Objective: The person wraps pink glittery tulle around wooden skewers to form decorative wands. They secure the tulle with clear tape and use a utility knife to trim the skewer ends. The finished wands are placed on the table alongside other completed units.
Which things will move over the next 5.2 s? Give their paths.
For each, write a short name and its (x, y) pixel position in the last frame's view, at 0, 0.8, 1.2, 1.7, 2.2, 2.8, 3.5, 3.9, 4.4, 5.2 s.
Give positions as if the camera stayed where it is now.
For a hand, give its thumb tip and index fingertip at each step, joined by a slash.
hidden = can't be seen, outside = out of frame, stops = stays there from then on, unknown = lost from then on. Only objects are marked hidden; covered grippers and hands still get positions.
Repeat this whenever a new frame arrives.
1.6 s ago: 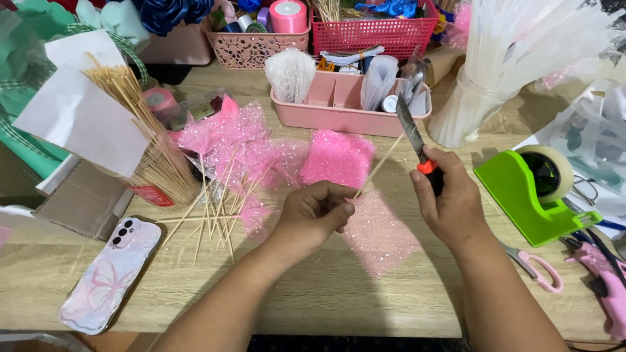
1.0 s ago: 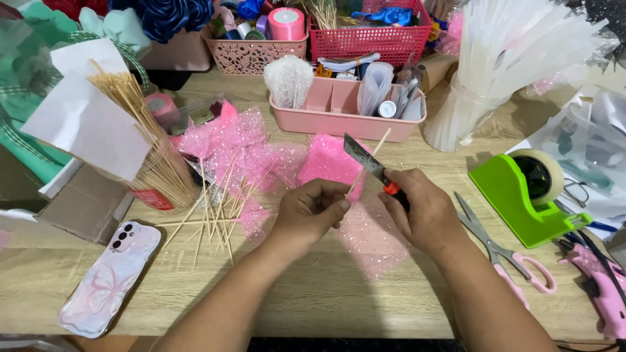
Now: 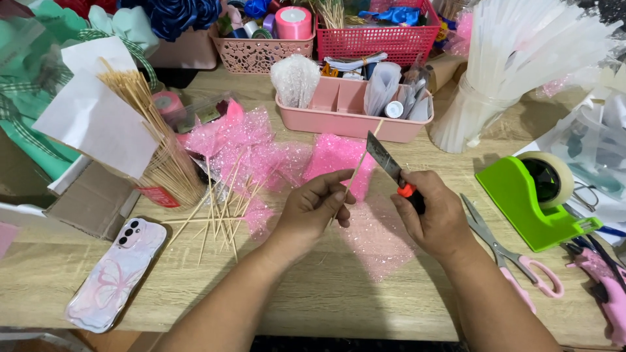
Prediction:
orange and black utility knife: (399, 176) (373, 191) (425, 160) (370, 194) (371, 190) (408, 161) (468, 145) (403, 184) (380, 201) (385, 203)
bare wooden skewer: (357, 170) (359, 170) (365, 183) (365, 170) (362, 171) (381, 190) (386, 211) (365, 178) (370, 179) (373, 189)
left hand: (342, 194)/(350, 173) (343, 194)/(352, 190) (352, 205)/(363, 188) (348, 199)/(351, 202) (344, 195)/(347, 200) (365, 215)/(377, 202) (378, 232)/(392, 229) (356, 203)/(369, 197) (363, 207)/(368, 207) (359, 217)/(362, 230)
right hand: (396, 198)/(404, 175) (376, 207)/(379, 187) (422, 182)/(435, 157) (376, 211)/(379, 192) (379, 204)/(381, 189) (406, 183)/(415, 161) (458, 169)/(473, 144) (405, 207)/(408, 179) (378, 215)/(391, 185) (378, 210)/(395, 188)

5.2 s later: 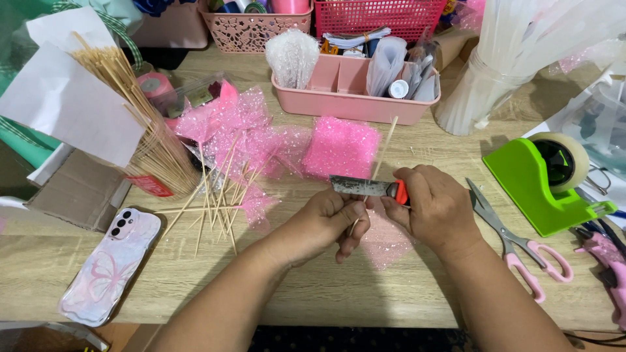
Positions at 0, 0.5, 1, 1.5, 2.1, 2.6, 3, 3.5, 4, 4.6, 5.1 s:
orange and black utility knife: (388, 190) (393, 189) (479, 135) (394, 200) (398, 189) (452, 145) (445, 157) (405, 187) (396, 189) (445, 158) (422, 168)
bare wooden skewer: (376, 174) (378, 173) (407, 209) (384, 183) (383, 180) (409, 197) (373, 194) (378, 167) (382, 171) (392, 193) (390, 196)
left hand: (362, 204)/(365, 218) (365, 203)/(371, 216) (390, 242)/(391, 251) (373, 212)/(374, 233) (370, 207)/(378, 213) (385, 235)/(387, 243) (368, 209)/(379, 207) (365, 200)/(374, 192) (369, 200)/(368, 211) (381, 221)/(391, 209) (375, 225)/(387, 214)
right hand: (381, 197)/(399, 173) (388, 199)/(407, 179) (480, 147)/(470, 149) (391, 207)/(404, 192) (393, 198)/(409, 185) (449, 155)/(462, 151) (448, 167)/(450, 169) (398, 195)/(410, 183) (392, 197)/(408, 184) (448, 168)/(452, 164) (418, 177)/(431, 166)

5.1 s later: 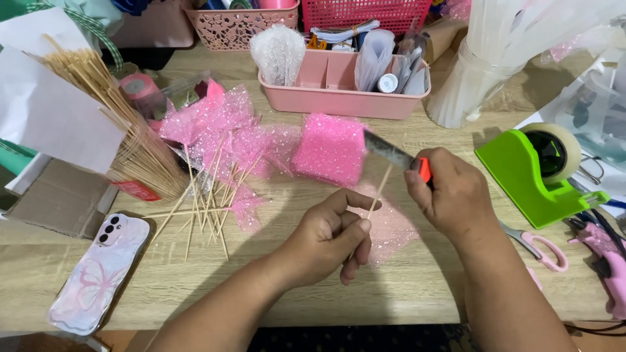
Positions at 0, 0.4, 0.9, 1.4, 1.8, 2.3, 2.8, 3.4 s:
orange and black utility knife: (412, 163) (445, 140) (450, 136) (404, 163) (436, 134) (381, 193) (430, 150) (422, 164)
bare wooden skewer: (379, 194) (377, 183) (381, 188) (370, 178) (379, 184) (369, 169) (362, 187) (383, 189)
left hand: (364, 224)/(376, 213) (359, 217)/(372, 202) (365, 223)/(371, 202) (354, 208)/(367, 198) (353, 213)/(367, 206) (350, 200)/(358, 203) (347, 206)/(365, 196) (364, 216)/(375, 209)
right hand: (408, 173)/(421, 161) (450, 151)/(441, 148) (448, 143)/(459, 147) (401, 172)/(414, 163) (431, 145)/(446, 143) (376, 201)/(390, 187) (432, 160)/(431, 154) (385, 184)/(390, 164)

